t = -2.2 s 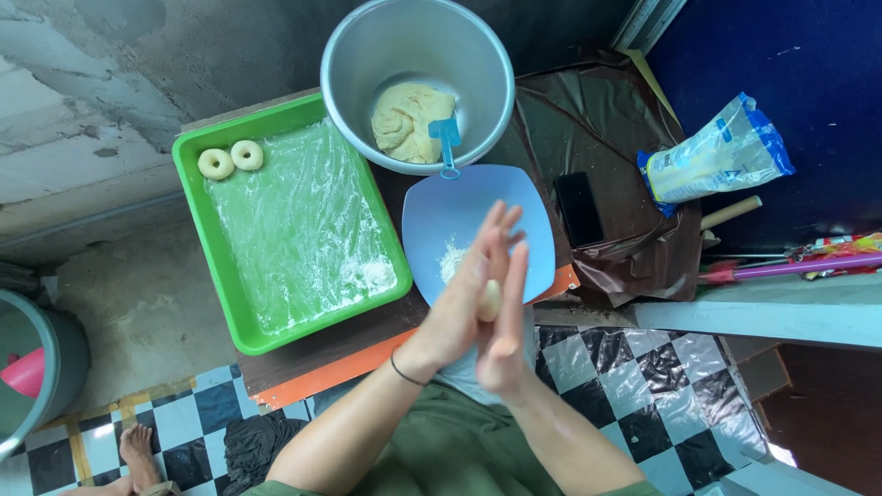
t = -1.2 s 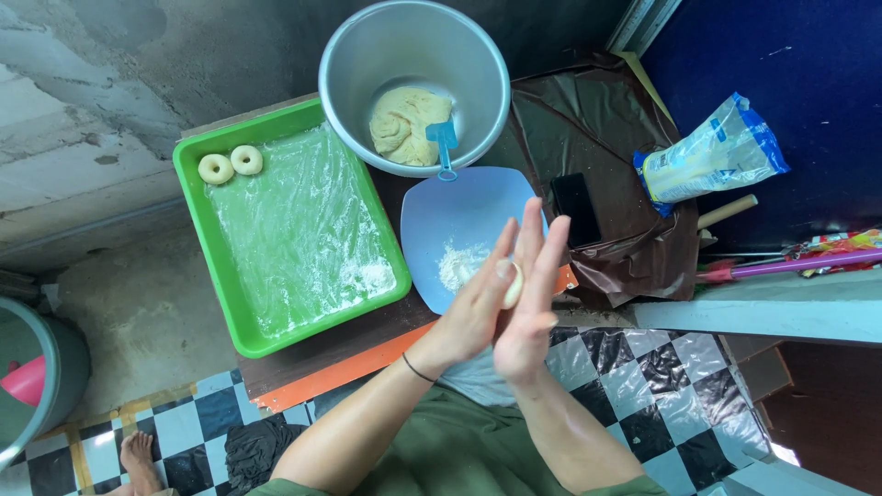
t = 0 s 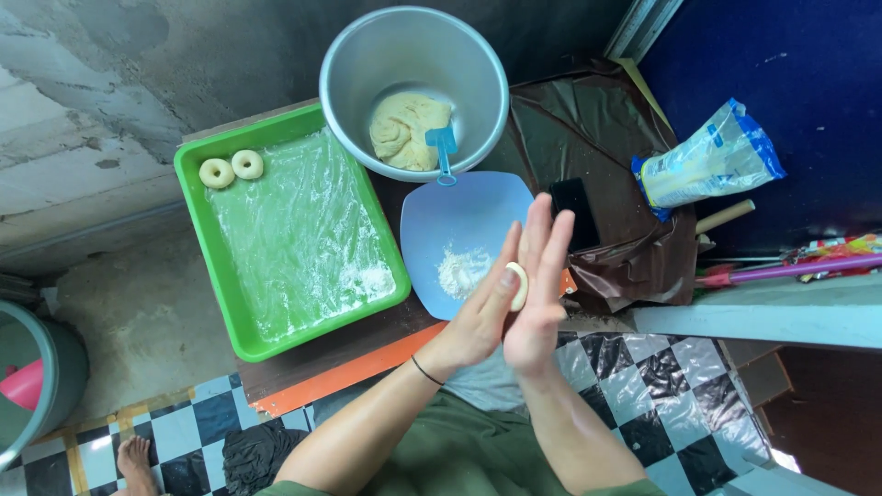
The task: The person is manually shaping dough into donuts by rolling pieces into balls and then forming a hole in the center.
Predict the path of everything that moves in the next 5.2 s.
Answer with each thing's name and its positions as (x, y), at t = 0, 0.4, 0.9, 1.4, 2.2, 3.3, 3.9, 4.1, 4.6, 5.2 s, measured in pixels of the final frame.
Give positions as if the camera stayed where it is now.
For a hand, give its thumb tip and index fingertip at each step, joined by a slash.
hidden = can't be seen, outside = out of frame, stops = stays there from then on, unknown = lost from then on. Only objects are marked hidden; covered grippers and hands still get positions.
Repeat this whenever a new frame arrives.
small piece of pale dough: (517, 285) (510, 274) (501, 283) (475, 273) hidden (494, 269) (435, 224) (444, 222) (458, 237) (477, 259)
left hand: (511, 274)/(513, 223) (515, 272)/(508, 218) (495, 248)/(486, 195) (465, 225)/(475, 181) (444, 231)/(485, 191) (501, 258)/(502, 223) (382, 200)/(439, 186) (388, 204)/(446, 184) (484, 236)/(518, 213) (460, 225)/(469, 191)
right hand: (548, 326)/(545, 216) (554, 324)/(540, 222) (560, 322)/(534, 218) (515, 333)/(502, 237) (465, 352)/(470, 244) (548, 257)/(530, 182) (469, 290)/(475, 263) (486, 280)/(472, 245) (488, 247)/(497, 183) (489, 290)/(472, 215)

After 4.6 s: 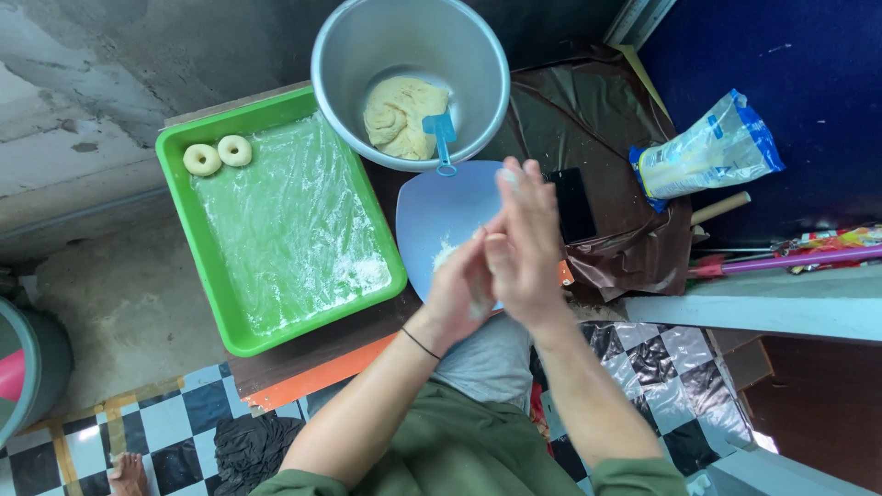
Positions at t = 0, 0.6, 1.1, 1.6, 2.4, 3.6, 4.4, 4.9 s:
small piece of pale dough: (455, 229) (474, 252) (469, 265) hidden hidden (495, 274) hidden hidden
left hand: (482, 228)/(517, 204) (457, 217)/(467, 181) (462, 218)/(484, 195) (461, 220)/(487, 194) (511, 254)/(506, 203) (486, 240)/(479, 195) (486, 237)/(478, 189) (478, 241)/(471, 193)
right hand: (486, 241)/(497, 174) (488, 286)/(470, 207) (488, 286)/(471, 207) (480, 296)/(469, 211) (541, 272)/(509, 188) (554, 277)/(521, 187) (557, 264)/(540, 181) (543, 270)/(518, 201)

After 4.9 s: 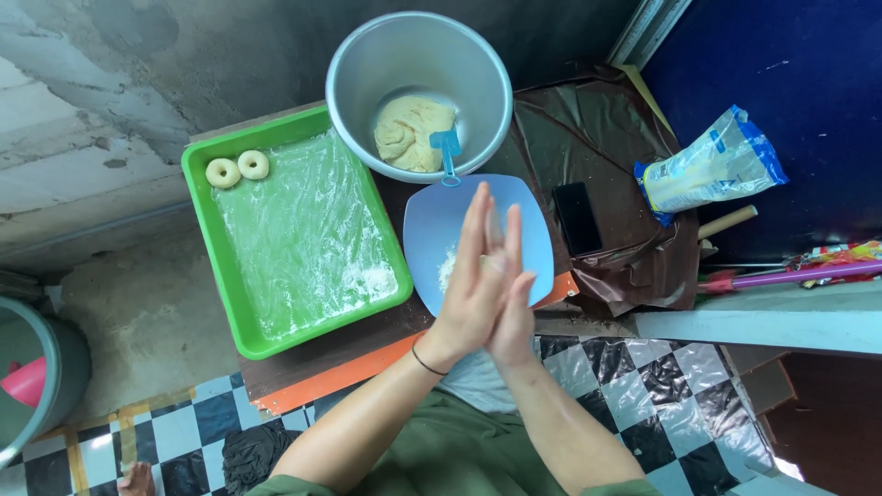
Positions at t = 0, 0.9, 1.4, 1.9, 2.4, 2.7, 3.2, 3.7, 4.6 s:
left hand: (480, 247)/(473, 200) (480, 225)/(507, 194) (477, 237)/(480, 188) (474, 227)/(484, 193) (514, 260)/(505, 203) (503, 254)/(506, 217) (435, 231)/(497, 208) (463, 278)/(463, 209) (484, 250)/(519, 232)
right hand: (543, 274)/(519, 209) (501, 279)/(499, 222) (480, 285)/(476, 203) (500, 289)/(488, 215) (522, 277)/(504, 214) (504, 287)/(493, 213) (420, 341)/(430, 257) (408, 358)/(405, 270) (473, 287)/(498, 213)

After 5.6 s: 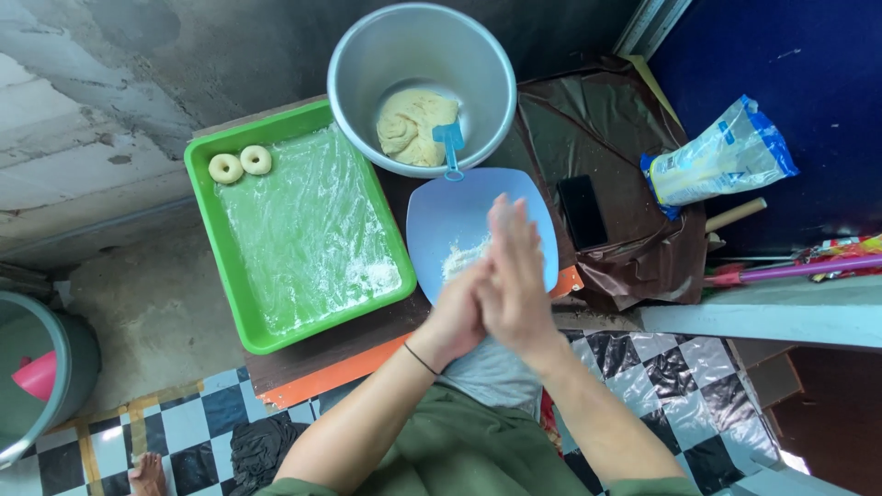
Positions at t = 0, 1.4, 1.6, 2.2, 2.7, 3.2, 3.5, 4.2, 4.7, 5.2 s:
small piece of pale dough: hidden (495, 272) (469, 275) hidden hidden hidden hidden (473, 284) (465, 284) (472, 291)
left hand: (496, 250)/(528, 220) (490, 243)/(503, 209) (460, 224)/(494, 217) (441, 229)/(504, 216) (481, 268)/(496, 220) (482, 261)/(508, 226) (472, 285)/(525, 245) (453, 233)/(509, 221) (447, 238)/(492, 222) (442, 239)/(494, 229)
right hand: (473, 284)/(493, 211) (471, 307)/(475, 232) (460, 311)/(475, 236) (438, 315)/(438, 250) (435, 305)/(441, 225) (424, 325)/(419, 257) (434, 316)/(428, 239) (455, 309)/(473, 258) (485, 287)/(479, 257) (493, 294)/(493, 251)

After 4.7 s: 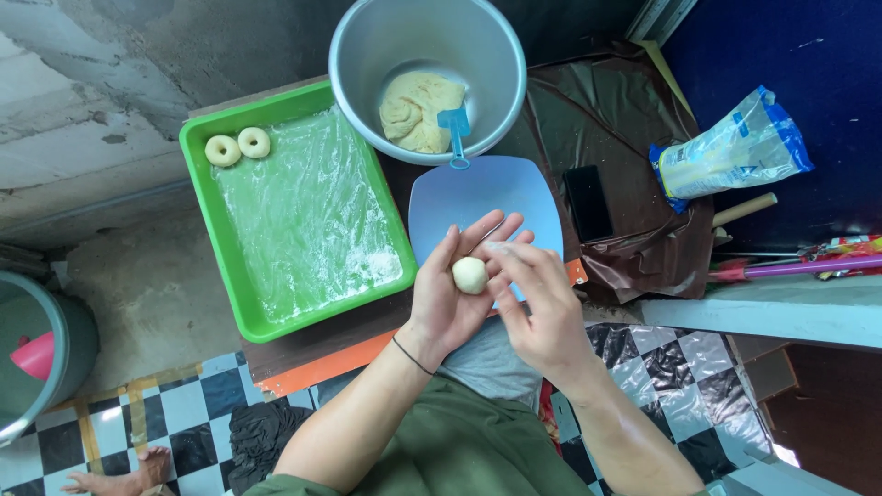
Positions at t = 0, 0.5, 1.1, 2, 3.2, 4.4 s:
small piece of pale dough: (470, 276) (476, 282) (486, 285) (477, 282) (490, 288) hidden
left hand: (452, 227)/(499, 212) (446, 228)/(501, 219) (490, 243)/(505, 204) (443, 225)/(503, 195) (490, 237)/(539, 220) (483, 261)/(530, 213)
right hand: (492, 280)/(486, 249) (501, 288)/(502, 243) (518, 302)/(501, 229) (470, 299)/(471, 261) (486, 276)/(468, 259) (456, 287)/(438, 237)

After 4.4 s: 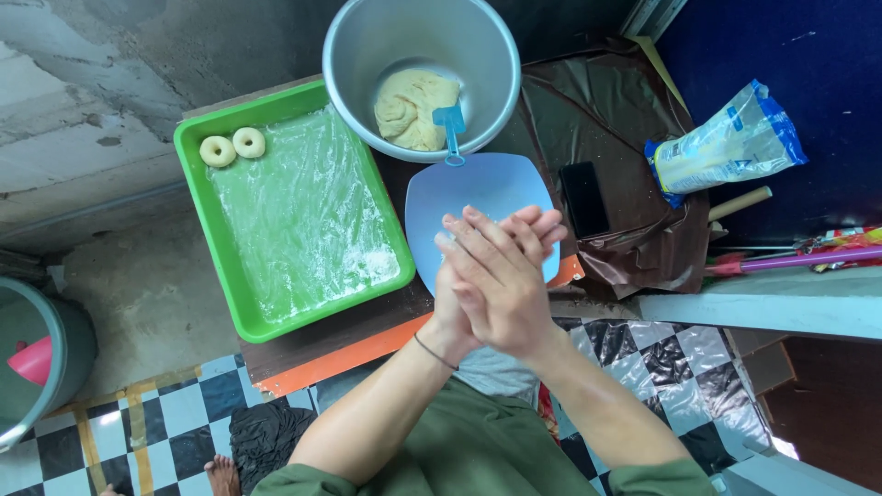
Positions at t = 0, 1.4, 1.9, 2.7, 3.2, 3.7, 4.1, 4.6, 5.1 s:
left hand: (480, 261)/(526, 213) (468, 277)/(470, 255) (461, 290)/(460, 274) (462, 295)/(463, 277) (461, 294)/(463, 278) (442, 275)/(452, 265) (461, 281)/(462, 268) (444, 270)/(452, 263) (439, 273)/(450, 266)
right hand: (453, 286)/(434, 237) (467, 290)/(470, 250) (464, 301)/(467, 270) (464, 303)/(469, 281) (466, 300)/(468, 283) (470, 280)/(469, 272) (464, 286)/(465, 271) (471, 285)/(471, 278) (478, 283)/(478, 277)

